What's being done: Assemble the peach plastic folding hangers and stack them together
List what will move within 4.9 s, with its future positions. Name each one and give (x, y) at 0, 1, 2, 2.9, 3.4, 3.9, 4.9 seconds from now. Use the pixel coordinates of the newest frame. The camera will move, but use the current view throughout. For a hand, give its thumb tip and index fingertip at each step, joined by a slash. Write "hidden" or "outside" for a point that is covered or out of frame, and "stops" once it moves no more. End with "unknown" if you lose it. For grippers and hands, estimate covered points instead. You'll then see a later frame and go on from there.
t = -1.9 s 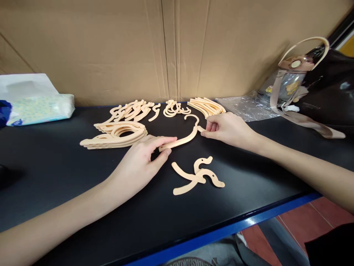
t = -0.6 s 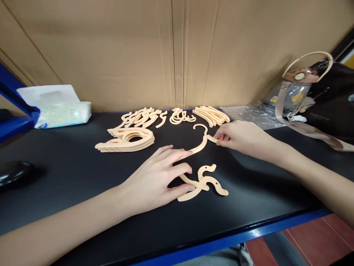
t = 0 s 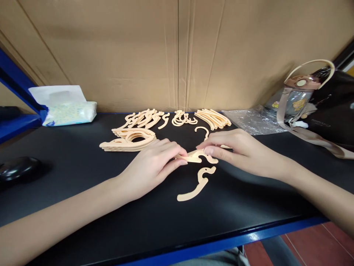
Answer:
peach folding hanger: (206, 139) (205, 148) (202, 151) (202, 153) (203, 153) (201, 150) (191, 158)
peach hanger end piece: (195, 156) (173, 156) (167, 159) (165, 164) (173, 160) (180, 156) hidden
left hand: (185, 160)/(185, 162) (175, 159)/(164, 166) (178, 164)/(159, 168) (175, 164)/(160, 167) (174, 172)/(179, 175) (179, 167)/(186, 155) (174, 159)/(176, 155)
right hand: (204, 152)/(199, 153) (184, 155)/(184, 153) (188, 162)/(189, 160) (187, 162)/(188, 160) (202, 167)/(192, 156) (199, 160)/(192, 149) (189, 161)/(197, 151)

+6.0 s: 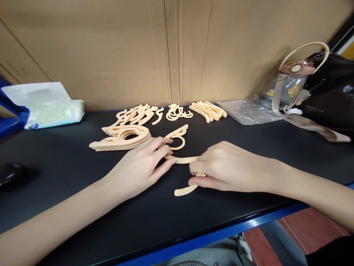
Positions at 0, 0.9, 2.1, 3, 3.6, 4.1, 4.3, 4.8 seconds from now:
peach folding hanger: (175, 155) (163, 161) (157, 151) (158, 149) (159, 153) stops
peach hanger end piece: (195, 183) (212, 156) (211, 170) (212, 171) (219, 176) (216, 174) (218, 171) (214, 172)
left hand: (173, 159)/(171, 158) (167, 153)/(171, 148) (183, 174)/(182, 173) (181, 172)/(197, 166) (184, 175)/(194, 173) (184, 174)/(193, 171) (184, 174)/(195, 170) (184, 175)/(196, 171)
right hand: (192, 180)/(206, 179) (210, 156)/(209, 161) (198, 168)/(191, 171) (195, 168)/(196, 167) (193, 174)/(198, 167) (189, 168)/(197, 167) stops

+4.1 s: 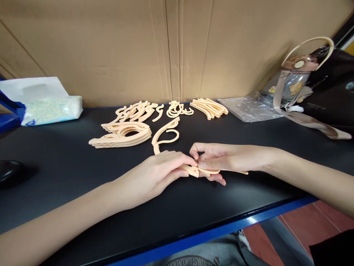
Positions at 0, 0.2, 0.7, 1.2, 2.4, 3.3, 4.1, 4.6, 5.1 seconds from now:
peach folding hanger: (159, 150) (158, 150) (159, 149) (158, 148) (159, 149) (160, 150) (163, 151) (165, 151) (167, 153)
peach hanger end piece: (218, 171) (220, 168) (217, 169) (219, 169) (212, 177) (219, 174) (221, 179) (227, 178) (225, 182)
left hand: (186, 171)/(195, 168) (186, 171)/(197, 167) (186, 172)/(198, 169) (183, 170)/(202, 165) (188, 172)/(194, 171) (188, 171)/(197, 168) (190, 174)/(198, 174) (192, 176)/(201, 176) (193, 179)/(202, 177)
right hand: (192, 165)/(199, 164) (193, 164)/(202, 164) (195, 166)/(201, 165) (195, 164)/(203, 163) (200, 168)/(204, 168) (194, 168)/(203, 166) (200, 176)/(205, 171) (201, 178)/(206, 174) (205, 187)/(209, 176)

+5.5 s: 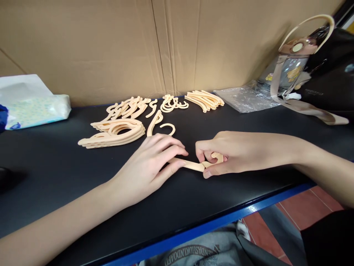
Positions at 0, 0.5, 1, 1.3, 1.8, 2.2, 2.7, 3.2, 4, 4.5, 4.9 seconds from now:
peach folding hanger: (169, 148) (180, 154) (180, 149) (191, 158) (191, 158) (184, 158) (182, 157) (179, 157) (178, 158) (122, 108) (111, 124)
peach hanger end piece: hidden hidden hidden (176, 152) (175, 158) (174, 164) (170, 162) (169, 162) (168, 164) hidden hidden
peach hanger end piece: (217, 158) (209, 150) (204, 146) (192, 140) (183, 145) (176, 150) hidden hidden hidden hidden hidden
left hand: (183, 161)/(186, 156) (176, 153)/(175, 143) (152, 148)/(174, 138) (157, 149)/(174, 138) (171, 165)/(182, 140) (177, 175)/(183, 142) (181, 173)/(185, 143) (178, 169)/(182, 138) (174, 169)/(184, 140) (126, 126)/(116, 81) (111, 130)/(109, 97)
right hand: (206, 176)/(210, 168) (218, 161)/(214, 167) (208, 151)/(193, 153) (200, 135)/(193, 136) (192, 155)/(187, 144) (194, 179)/(186, 153) (188, 173)/(188, 149) (182, 187)/(176, 168) (184, 186)/(173, 166) (186, 154)/(180, 139) (186, 154)/(180, 143)

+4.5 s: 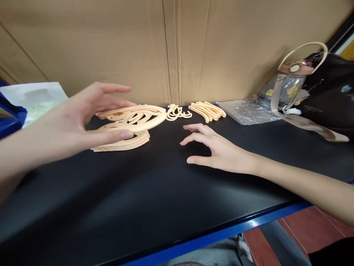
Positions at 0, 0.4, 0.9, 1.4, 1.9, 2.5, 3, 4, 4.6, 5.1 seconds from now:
peach folding hanger: (134, 117) (120, 130) (121, 132) (122, 133) (123, 133) (122, 133) (119, 134) stops
peach hanger end piece: hidden hidden hidden hidden hidden hidden hidden (147, 114) (148, 115) (158, 104)
left hand: (137, 134)/(130, 94) (121, 136)/(121, 106) (122, 135)/(123, 111) (125, 141)/(124, 115) (126, 141)/(124, 117) (120, 142)/(120, 113) (121, 145)/(120, 106) (180, 184)/(190, 165) stops
right hand: (188, 162)/(183, 147) (188, 163)/(183, 152) (188, 163)/(183, 151) (189, 162)/(183, 151) (189, 162)/(183, 151) (189, 162)/(182, 151) (189, 162)/(183, 151) (169, 119)/(166, 118) (149, 110)/(150, 111) (171, 99)/(172, 103)

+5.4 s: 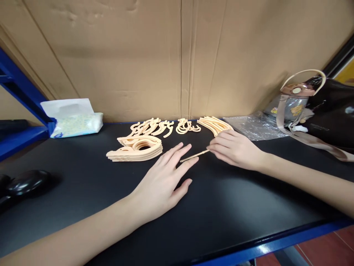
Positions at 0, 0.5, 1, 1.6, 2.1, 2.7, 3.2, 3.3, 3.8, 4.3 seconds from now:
peach hanger end piece: (198, 154) (199, 165) (200, 176) (201, 177) (199, 178) (196, 167) (196, 168) (197, 167) (200, 163) (200, 163)
peach hanger end piece: hidden (154, 127) (154, 126) (155, 125) (186, 137) (194, 170) (196, 172) stops
peach hanger hook: hidden hidden hidden hidden hidden (191, 125) (187, 124) (188, 123) (190, 152) (193, 155)
left hand: (188, 178)/(198, 160) (190, 181)/(199, 169) (189, 188)/(199, 185) (190, 190)/(201, 186) (193, 188)/(194, 190) (188, 174)/(191, 170) (188, 173)/(192, 173) (189, 173)/(192, 172) (193, 164)/(193, 157) (196, 167)/(196, 160)
right hand: (212, 152)/(207, 152) (195, 139)/(194, 141) (159, 122)/(154, 120) (158, 114)/(157, 115) (195, 131)/(197, 132) (194, 131)/(193, 131) (188, 126)/(189, 128) (189, 126)/(190, 128) (203, 155)/(201, 159) (223, 121)/(223, 121)

